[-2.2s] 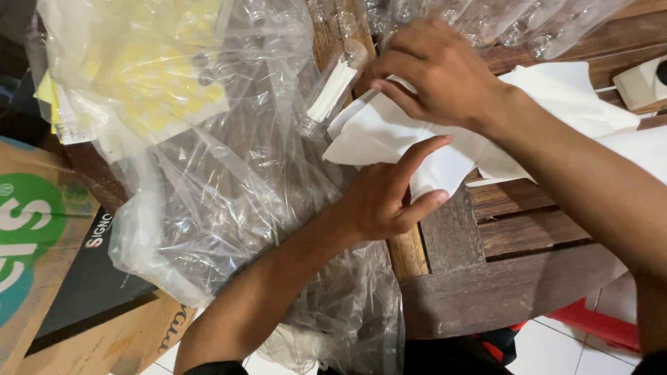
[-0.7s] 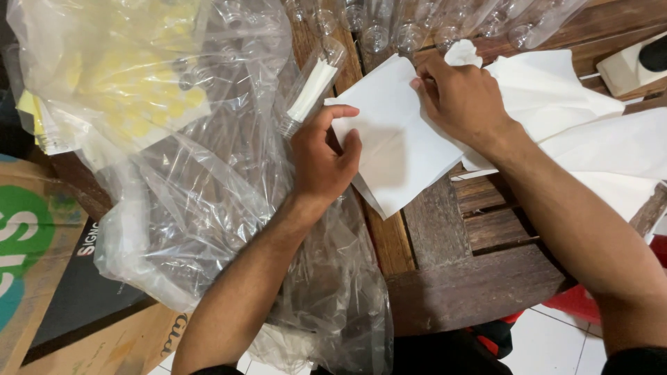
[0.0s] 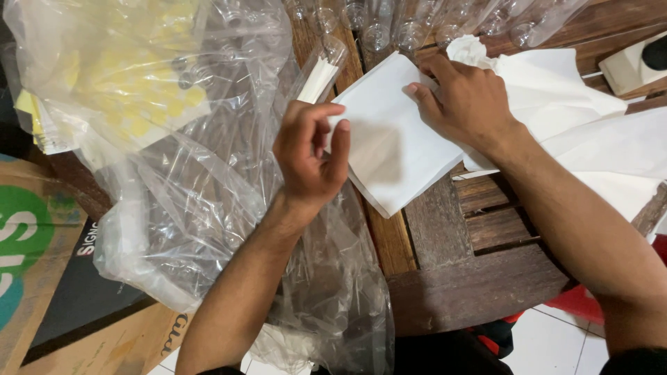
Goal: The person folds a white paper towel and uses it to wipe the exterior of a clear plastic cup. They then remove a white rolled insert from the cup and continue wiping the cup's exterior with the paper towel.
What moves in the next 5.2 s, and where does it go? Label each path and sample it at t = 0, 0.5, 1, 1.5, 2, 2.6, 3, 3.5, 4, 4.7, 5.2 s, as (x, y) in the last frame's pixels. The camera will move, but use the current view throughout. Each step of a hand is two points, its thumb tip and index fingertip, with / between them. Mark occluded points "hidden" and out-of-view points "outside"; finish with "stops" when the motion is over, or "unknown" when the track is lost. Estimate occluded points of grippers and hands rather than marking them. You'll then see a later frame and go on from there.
white paper towel: (394, 133) (392, 131) (393, 129) (390, 129) (386, 130) (387, 133) (409, 148) (409, 149) (409, 149) (405, 155) (412, 162)
left hand: (342, 123)/(342, 115) (368, 141)/(371, 127) (366, 157)/(361, 117) (374, 179)/(354, 109) (353, 138)/(347, 96) (334, 127)/(343, 94) (377, 147)/(393, 134) (381, 145)/(386, 132) (377, 151)/(373, 134) (366, 137)/(365, 137) (383, 160)/(388, 149)
right hand: (414, 86)/(431, 72) (428, 127)/(430, 82) (438, 139)/(434, 88) (444, 139)/(439, 94) (400, 139)/(397, 130) (406, 129)/(400, 123) (419, 114)/(406, 83) (468, 161)/(433, 141) (459, 156)/(425, 130) (444, 156)/(435, 156) (469, 172)/(443, 167)

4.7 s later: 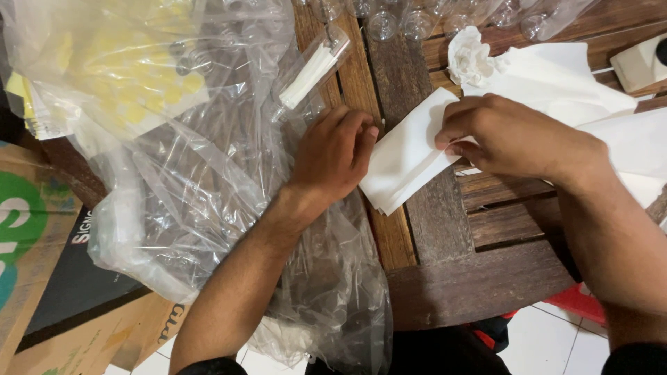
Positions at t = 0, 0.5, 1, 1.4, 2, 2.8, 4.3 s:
white paper towel: (412, 149) (418, 156) (417, 162) (419, 157) (411, 131) (395, 102) (419, 153)
left hand: (372, 130)/(371, 129) (388, 153)/(394, 142) (386, 162)/(385, 148) (385, 160)/(376, 139) (394, 134)/(389, 133) (386, 127)/(374, 109) (370, 125)/(384, 131)
right hand: (452, 151)/(442, 151) (476, 168)/(450, 162) (412, 131)/(413, 125) (440, 115)/(430, 101) (455, 82)/(461, 46) (409, 132)/(413, 60) (425, 131)/(434, 131)

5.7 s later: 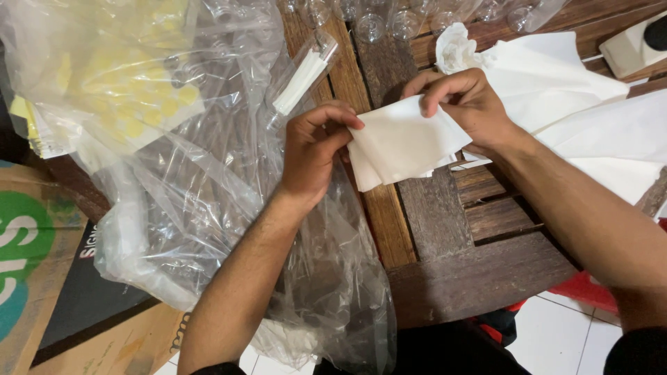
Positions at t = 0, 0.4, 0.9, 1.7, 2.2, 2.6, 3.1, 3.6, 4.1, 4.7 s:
white paper towel: (404, 141) (397, 133) (386, 137) (388, 129) (388, 128) (394, 123) (405, 117) (384, 131) (384, 129) (392, 125)
left hand: (359, 131)/(357, 128) (360, 125)/(369, 118) (352, 125)/(353, 111) (338, 105)/(344, 117) (340, 107)/(344, 119) (344, 110)/(351, 105) (356, 119)/(364, 109) (350, 114)/(355, 113) (355, 119)/(354, 118) (360, 123)/(354, 125)
right hand: (421, 109)/(426, 116) (425, 103)/(416, 120) (432, 105)/(410, 130) (434, 103)/(410, 122) (423, 98)/(411, 122) (428, 104)/(422, 110) (424, 96)/(434, 97) (418, 106)/(409, 117) (404, 107)/(405, 97) (408, 98)/(418, 81)

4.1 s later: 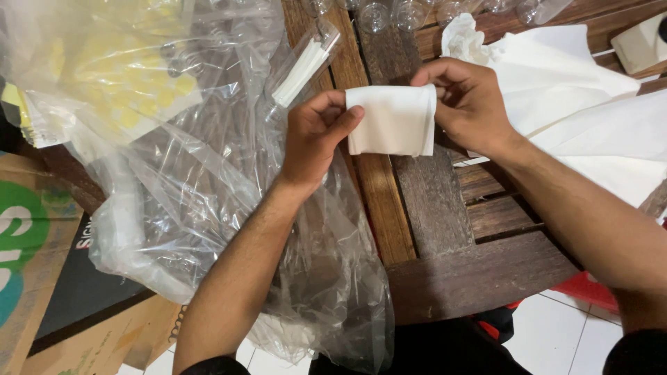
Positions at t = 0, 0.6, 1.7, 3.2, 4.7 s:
left hand: (361, 110)/(359, 109) (366, 114)/(359, 116) (358, 108)/(354, 122) (353, 105)/(349, 119) (356, 109)/(353, 98)
right hand: (411, 98)/(413, 88) (416, 89)/(427, 71) (419, 90)/(436, 83) (422, 91)/(418, 83) (417, 97)/(424, 93)

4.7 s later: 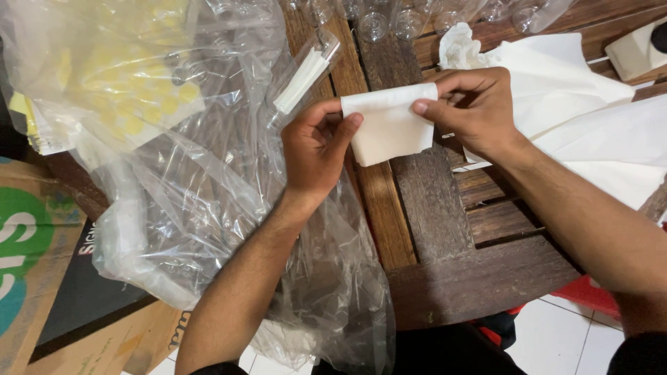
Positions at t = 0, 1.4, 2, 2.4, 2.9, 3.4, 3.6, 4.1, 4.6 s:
white paper towel: (390, 123) (408, 181) (409, 181) (407, 177) (385, 163) (369, 146) (374, 143) (377, 137) (382, 124)
left hand: (356, 116)/(352, 106) (393, 157)/(393, 138) (394, 157)/(394, 137) (395, 150)/(394, 137) (366, 123)/(364, 125) (344, 107)/(345, 108) (350, 106)/(350, 101) (356, 114)/(352, 111) (367, 127)/(361, 117)
right hand: (415, 104)/(421, 100) (399, 150)/(398, 146) (398, 149)/(393, 151) (398, 146)/(395, 152) (401, 140)/(395, 149) (403, 129)/(404, 138) (409, 126)/(410, 136) (409, 125)/(411, 106) (404, 127)/(402, 97)

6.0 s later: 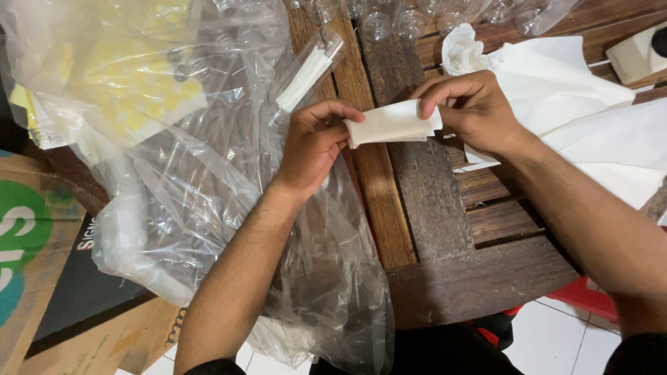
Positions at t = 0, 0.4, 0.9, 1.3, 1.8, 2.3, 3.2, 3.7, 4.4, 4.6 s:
white paper towel: (393, 123) (391, 122) (388, 123) (388, 124) (386, 125) (398, 146) (387, 144) (378, 128) (392, 141) (389, 135)
left hand: (359, 126)/(361, 115) (355, 127)/(358, 114) (339, 103)/(359, 96) (371, 128)/(373, 112) (373, 127)/(372, 113) (390, 144)/(391, 125) (376, 128)/(376, 128) (359, 112)/(361, 114) (376, 128)/(375, 127) (371, 123)/(370, 124)
right hand: (415, 113)/(419, 117) (427, 111)/(421, 126) (429, 108)/(417, 128) (430, 110)/(414, 129) (424, 110)/(415, 132) (407, 140)/(387, 117) (400, 136)/(394, 145) (410, 121)/(413, 135) (403, 134)/(396, 124) (405, 126)/(398, 114)

